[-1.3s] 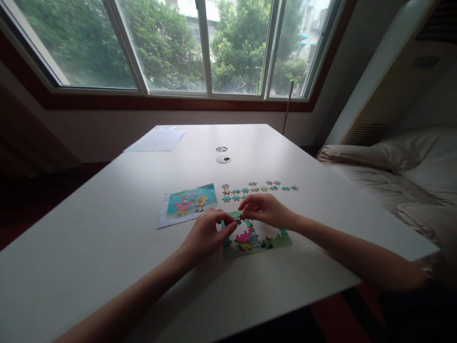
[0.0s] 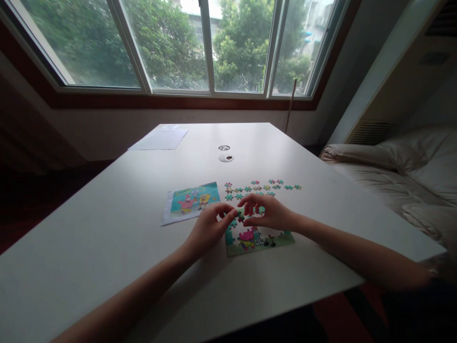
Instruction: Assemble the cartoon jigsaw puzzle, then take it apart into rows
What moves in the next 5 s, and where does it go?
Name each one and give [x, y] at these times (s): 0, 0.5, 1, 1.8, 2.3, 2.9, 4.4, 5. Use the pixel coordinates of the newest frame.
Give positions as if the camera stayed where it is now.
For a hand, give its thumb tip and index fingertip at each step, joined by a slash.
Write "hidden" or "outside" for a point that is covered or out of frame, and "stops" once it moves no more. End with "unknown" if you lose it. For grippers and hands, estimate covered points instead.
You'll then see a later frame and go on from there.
pink and teal jigsaw piece: [280, 182] [280, 182] [280, 182] [280, 182] [280, 182] [280, 182] [248, 201] [239, 208]
left hand: [237, 212]/[238, 219] [241, 213]/[240, 220] [225, 211]/[227, 213] [239, 229]/[247, 222] [239, 229]/[246, 222] [229, 224]/[237, 219] [237, 216]/[239, 217] [235, 209]/[235, 213]
right hand: [245, 226]/[241, 209] [245, 216]/[240, 211] [247, 216]/[242, 211] [250, 214]/[246, 214] [249, 213]/[246, 212] [252, 208]/[249, 208] [251, 203]/[250, 200] [247, 206]/[245, 204]

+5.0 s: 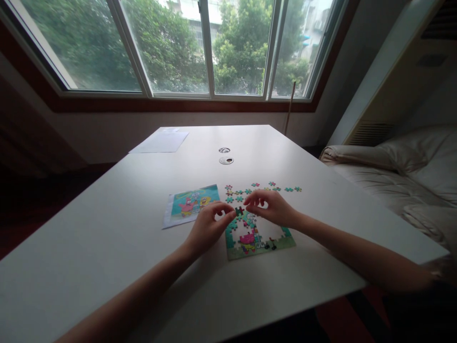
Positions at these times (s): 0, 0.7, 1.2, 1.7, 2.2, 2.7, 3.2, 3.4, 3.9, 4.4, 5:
pink and teal jigsaw piece: [240, 211] [246, 217] [244, 223] stops
pink and green jigsaw piece: [272, 184] [272, 184] [272, 184] [272, 184] [272, 184] [273, 184] [269, 185] [257, 193] [238, 220] [237, 218] [236, 231]
left hand: [235, 212]/[235, 216] [231, 213]/[232, 216] [231, 228]/[240, 225] [236, 237]/[237, 226] [230, 225]/[236, 221] [228, 232]/[231, 218] [227, 227]/[231, 218] [228, 218]/[230, 219] [236, 220]/[235, 225] [233, 218]/[232, 223] [218, 233]/[235, 237]
right hand: [247, 209]/[245, 207] [247, 218]/[248, 218] [247, 221]/[247, 221] [246, 220]/[247, 220] [275, 182]/[274, 182] [273, 185]/[272, 183] [269, 185]/[268, 183] [259, 198]/[256, 193] [243, 223]/[244, 218] [244, 220]/[243, 220] [242, 232]/[241, 230]

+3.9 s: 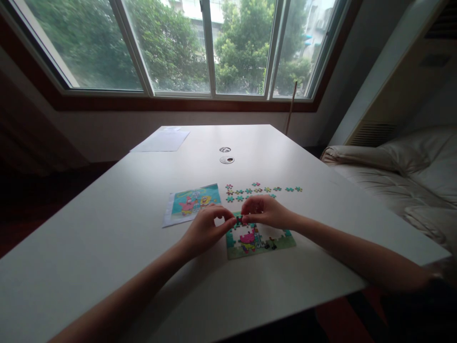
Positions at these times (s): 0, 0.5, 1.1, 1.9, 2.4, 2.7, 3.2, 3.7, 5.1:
pink and green jigsaw piece: [239, 219] [237, 217] [236, 230] [236, 231] [237, 231] [237, 231] [237, 231] hidden hidden
mostly pink jigsaw piece: [256, 185] [256, 185] [256, 185] [256, 185] [256, 185] [256, 185] [252, 196] [242, 226] [244, 225]
left hand: [236, 219]/[235, 224] [233, 217]/[232, 222] [218, 232]/[235, 236] [216, 236]/[233, 240] [216, 235]/[237, 237] [217, 237]/[239, 236] [218, 236]/[239, 236] [234, 228]/[237, 229] [230, 227]/[234, 230]
right hand: [243, 222]/[244, 217] [244, 219]/[243, 219] [243, 231]/[241, 230] [245, 234]/[241, 235] [261, 182]/[261, 181] [257, 187]/[257, 184] [254, 200]/[253, 195] [247, 230]/[245, 226] [250, 230]/[250, 228]

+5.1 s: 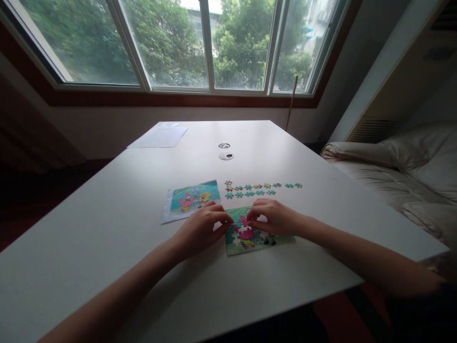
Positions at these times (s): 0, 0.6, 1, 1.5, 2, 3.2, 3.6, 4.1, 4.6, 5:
mostly pink jigsaw piece: [243, 221] [240, 218] [239, 220] [242, 226] [242, 230] stops
left hand: [229, 224]/[234, 227] [236, 220]/[235, 224] [236, 219]/[234, 223] [232, 217]/[231, 221] [226, 222]/[227, 227] [236, 248]/[248, 236] [234, 242]/[241, 231] [227, 233]/[235, 230] stops
right hand: [250, 226]/[250, 224] [247, 222]/[248, 220] [247, 226]/[243, 217] [248, 229]/[245, 221] [248, 230]/[245, 224] [252, 224]/[250, 217] [252, 220]/[250, 216] [234, 180]/[224, 182] [233, 183]/[226, 183] [237, 185]/[236, 183]

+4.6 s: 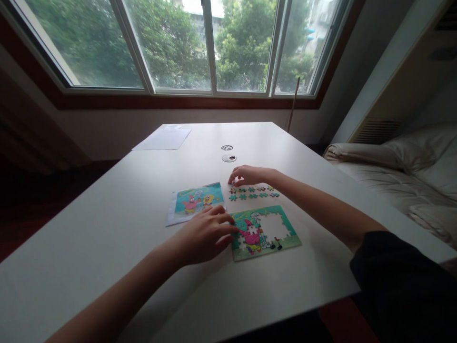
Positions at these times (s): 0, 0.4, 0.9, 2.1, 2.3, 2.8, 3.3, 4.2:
pink and white jigsaw piece: [233, 184] [238, 185] [238, 184] [252, 228] stops
left hand: [232, 237]/[242, 235] [232, 239]/[241, 235] [232, 239]/[239, 236] [233, 239]/[238, 236] [233, 239]/[238, 236] [234, 237]/[239, 235] [242, 247]/[255, 234] [229, 243]/[234, 219]
right hand: [236, 186]/[229, 186] [241, 188]/[239, 186] [241, 187]/[239, 184] [251, 225]/[248, 224] [251, 225]/[245, 224] [251, 230]/[252, 227] [256, 229]/[257, 225] [277, 225]/[271, 210]

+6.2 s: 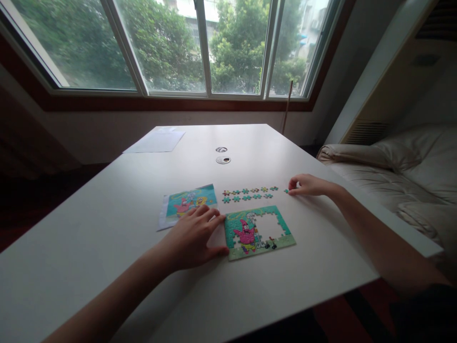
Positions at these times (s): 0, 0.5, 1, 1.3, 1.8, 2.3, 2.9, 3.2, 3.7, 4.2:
cartoon jigsaw puzzle board: [259, 232] [259, 232] [259, 232] [259, 232] [259, 232] [259, 232] [259, 232] [253, 233] stops
teal jigsaw piece: [288, 191] [288, 192] [261, 203] [238, 232] [236, 238] [235, 239] [238, 240] hidden hidden hidden
left hand: [226, 249]/[229, 220] [223, 245]/[227, 219] [217, 244]/[225, 236] [221, 264]/[232, 255] [223, 265]/[234, 256] [228, 273]/[241, 252] [231, 275]/[243, 250] [227, 269]/[236, 251] [225, 265]/[229, 256] [224, 262]/[235, 242]
right hand: [291, 193]/[290, 192] [291, 194]/[289, 192] [263, 209]/[258, 206] [243, 233]/[233, 227] [237, 240]/[235, 238] [252, 221]/[250, 219] [288, 224]/[277, 208] [281, 223]/[272, 208] [286, 201]/[281, 195] [272, 199]/[271, 197]

